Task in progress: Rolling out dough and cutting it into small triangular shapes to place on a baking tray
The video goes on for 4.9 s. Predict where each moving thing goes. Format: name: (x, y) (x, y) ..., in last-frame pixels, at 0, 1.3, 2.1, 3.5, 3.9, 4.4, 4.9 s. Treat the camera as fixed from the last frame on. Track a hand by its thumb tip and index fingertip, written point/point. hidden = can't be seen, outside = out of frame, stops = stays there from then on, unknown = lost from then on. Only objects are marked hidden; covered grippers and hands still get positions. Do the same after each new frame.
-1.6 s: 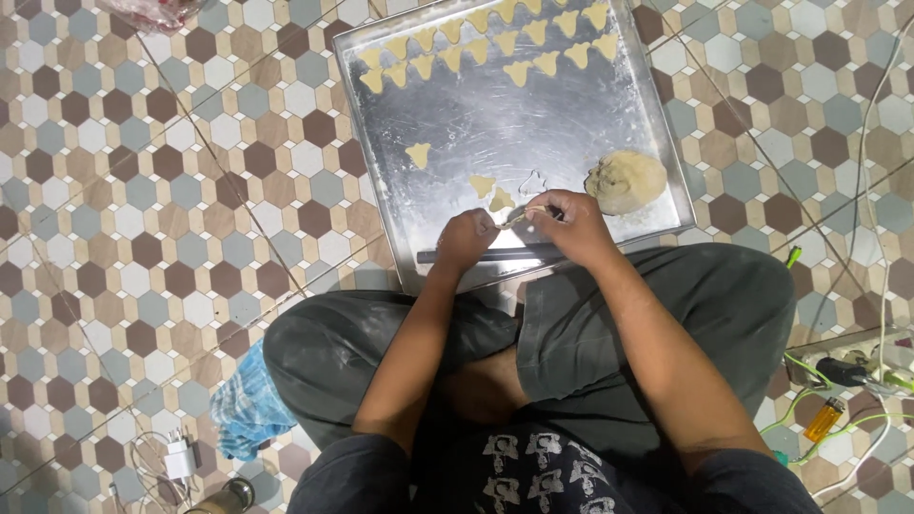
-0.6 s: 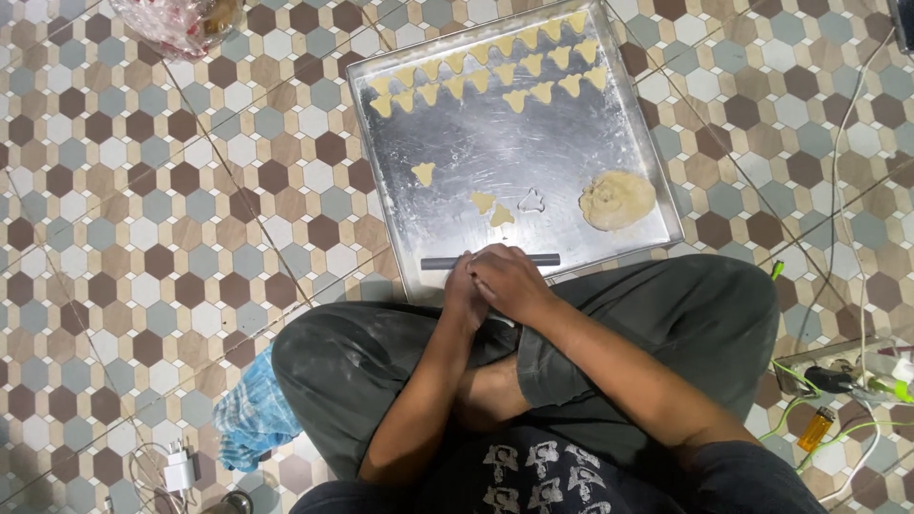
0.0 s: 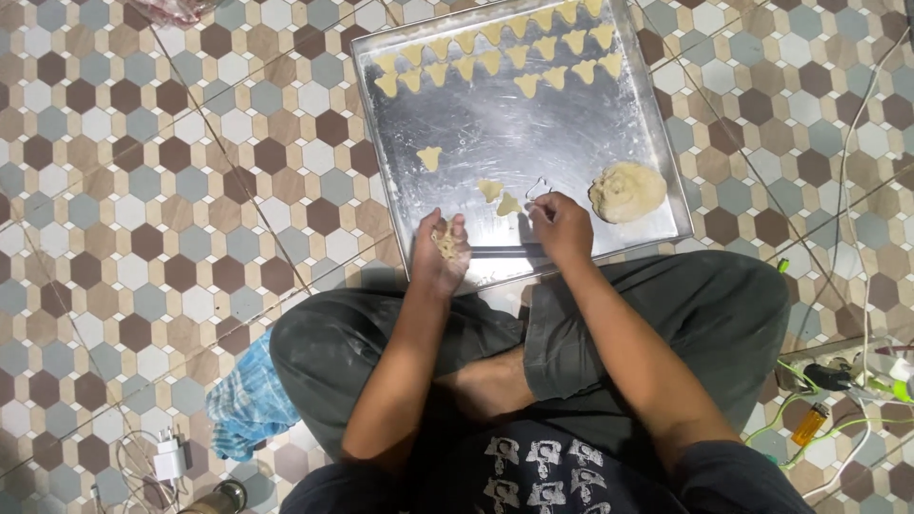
bell-shaped dough cutout: (507, 204) (507, 204) (505, 213) (504, 215) (493, 232) (497, 203) (499, 100)
dough scraps: (447, 244) (485, 238) stops
small metal blade: (537, 210) (520, 219) (510, 208) (507, 210) (502, 229) hidden hidden
left hand: (435, 208)/(436, 229) (485, 225)/(482, 221) (486, 223)/(484, 216) (484, 223)/(487, 207) (504, 248)/(499, 231) (501, 195)/(497, 200) (485, 122)/(462, 111)
right hand: (533, 214)/(535, 208) (513, 224)/(519, 205) (514, 217)/(516, 207) (510, 219)/(511, 211) (502, 235)/(505, 222) (555, 213)/(558, 196) (539, 203)/(535, 190)

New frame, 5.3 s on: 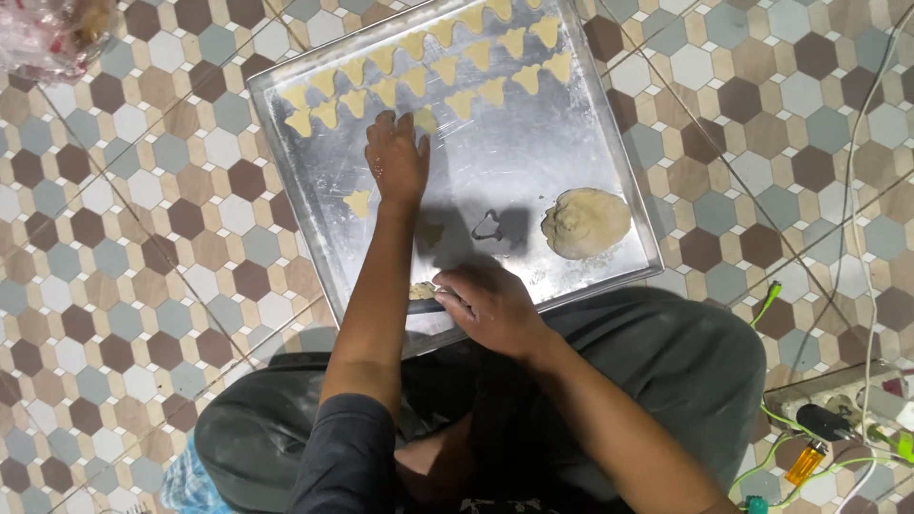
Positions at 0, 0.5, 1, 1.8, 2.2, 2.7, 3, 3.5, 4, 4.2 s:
left hand: (424, 139)/(409, 118) (422, 132)/(413, 108) (464, 159)/(436, 119) (415, 240)/(413, 216) (425, 242)/(414, 226) (414, 242)/(411, 232) (418, 244)/(409, 233) (420, 242)/(411, 234) (416, 229)/(408, 231) (402, 221)/(399, 226)
right hand: (436, 290)/(433, 276) (430, 295)/(428, 279) (428, 295)/(427, 280) (461, 265)/(461, 254) stops

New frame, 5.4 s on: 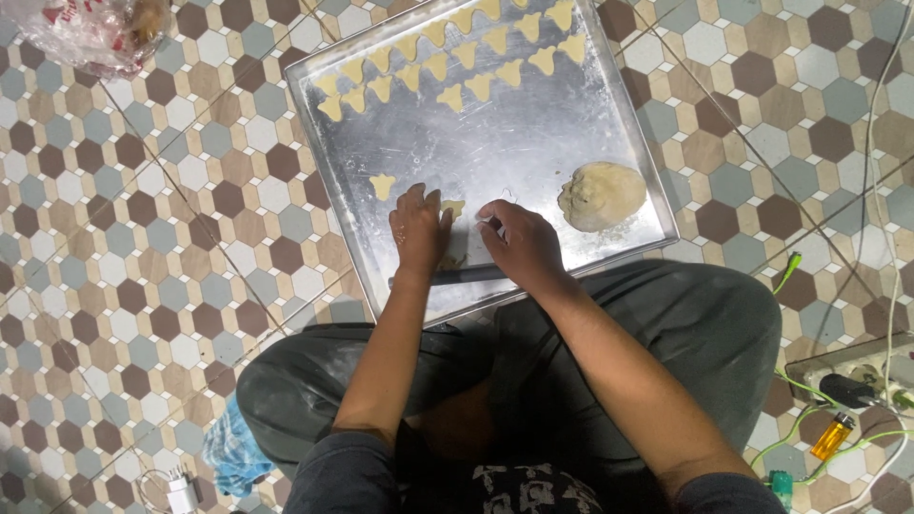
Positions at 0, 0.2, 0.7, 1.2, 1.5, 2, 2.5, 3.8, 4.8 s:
bell-shaped dough cutout: (454, 207) (455, 208) (455, 208) (454, 203) (446, 202) (408, 118) (408, 118) (425, 110) (427, 105)
left hand: (449, 215)/(437, 196) (450, 213)/(441, 206) (453, 208)/(450, 210) (448, 198)/(447, 200) (443, 199)/(430, 187) (451, 185)/(436, 176) (420, 154)/(392, 128) (444, 133)/(405, 107) (412, 160)/(390, 131)

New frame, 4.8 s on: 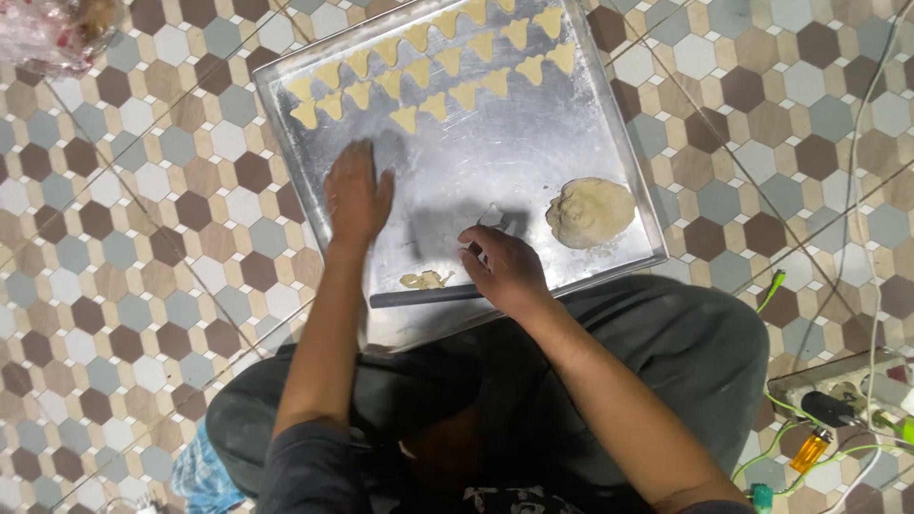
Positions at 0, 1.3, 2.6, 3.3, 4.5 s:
bell-shaped dough cutout: hidden (370, 206) (380, 121) hidden (384, 132)
left hand: (392, 174)/(369, 143) (377, 222)/(358, 200) (382, 138)/(387, 126) (384, 140)/(379, 111) (447, 243)/(425, 201)

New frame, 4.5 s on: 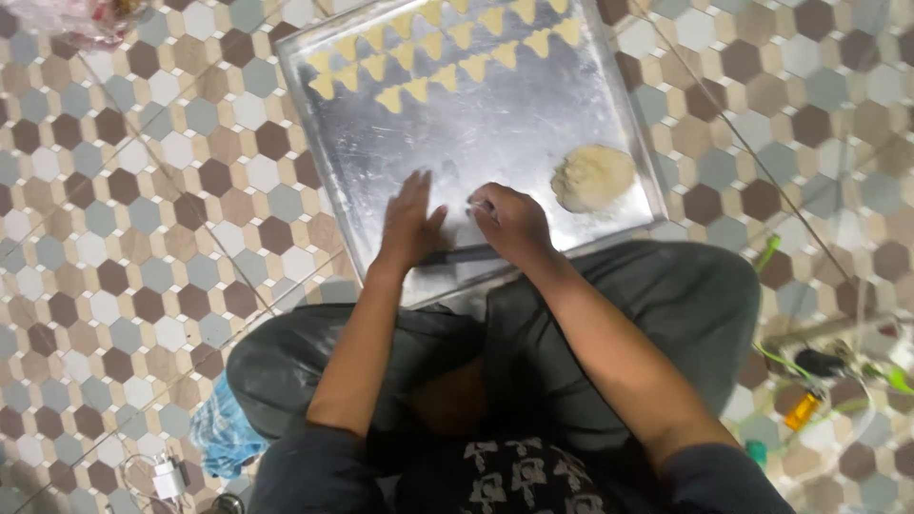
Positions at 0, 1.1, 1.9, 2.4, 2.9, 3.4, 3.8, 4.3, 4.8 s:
black phone with red accent: hidden hidden hidden (740, 402) (739, 407) (731, 400) (721, 399) hidden hidden
left hand: (449, 211)/(428, 171) (468, 311)/(467, 288) (466, 298)/(466, 279) (468, 310)/(467, 288) (475, 302)/(476, 281) (475, 292)/(477, 272) (474, 294)/(475, 274) (446, 307)/(443, 283) (411, 258)/(404, 245)
right hand: (477, 210)/(473, 200) (746, 431)/(770, 415) (699, 394)/(709, 382) (750, 414)/(726, 391) (786, 398)/(740, 377) (783, 383)/(724, 367) (780, 374)/(735, 370) (805, 380)/(806, 380) (550, 257)/(543, 236)

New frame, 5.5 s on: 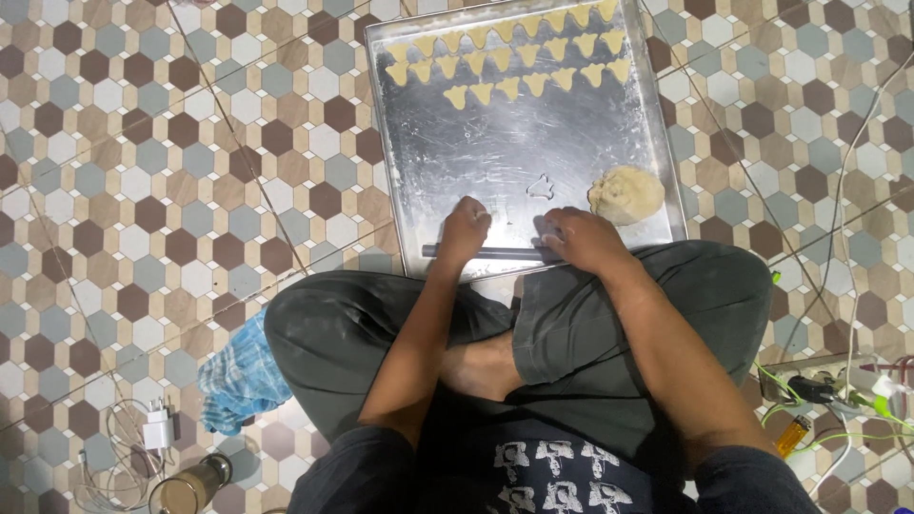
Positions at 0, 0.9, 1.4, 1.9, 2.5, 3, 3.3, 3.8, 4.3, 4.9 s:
dough scraps: (478, 216) (450, 253) (440, 260) (443, 260) (453, 262) (461, 264) (490, 244) hidden hidden hidden
large lump of dough: (627, 194) (597, 197) (600, 194) (611, 199) (639, 198) (611, 206) (612, 203) (601, 207) (596, 198) (611, 206)
left hand: (486, 217)/(482, 215) (438, 222)/(442, 228) (409, 215)/(424, 248) (419, 223)/(431, 247) (458, 240)/(457, 232) (462, 248)/(467, 240) (503, 246)/(503, 231) (606, 207)/(609, 185) (613, 208)/(596, 195) (622, 209)/(609, 197)
right hand: (548, 239)/(547, 222) (592, 207)/(603, 183) (594, 194)/(605, 178) (609, 177)/(605, 174) (602, 188)/(610, 184) (615, 181)/(617, 182) (618, 186)/(615, 178) (618, 212)/(619, 198) (610, 221)/(630, 199) (618, 208)/(621, 176)

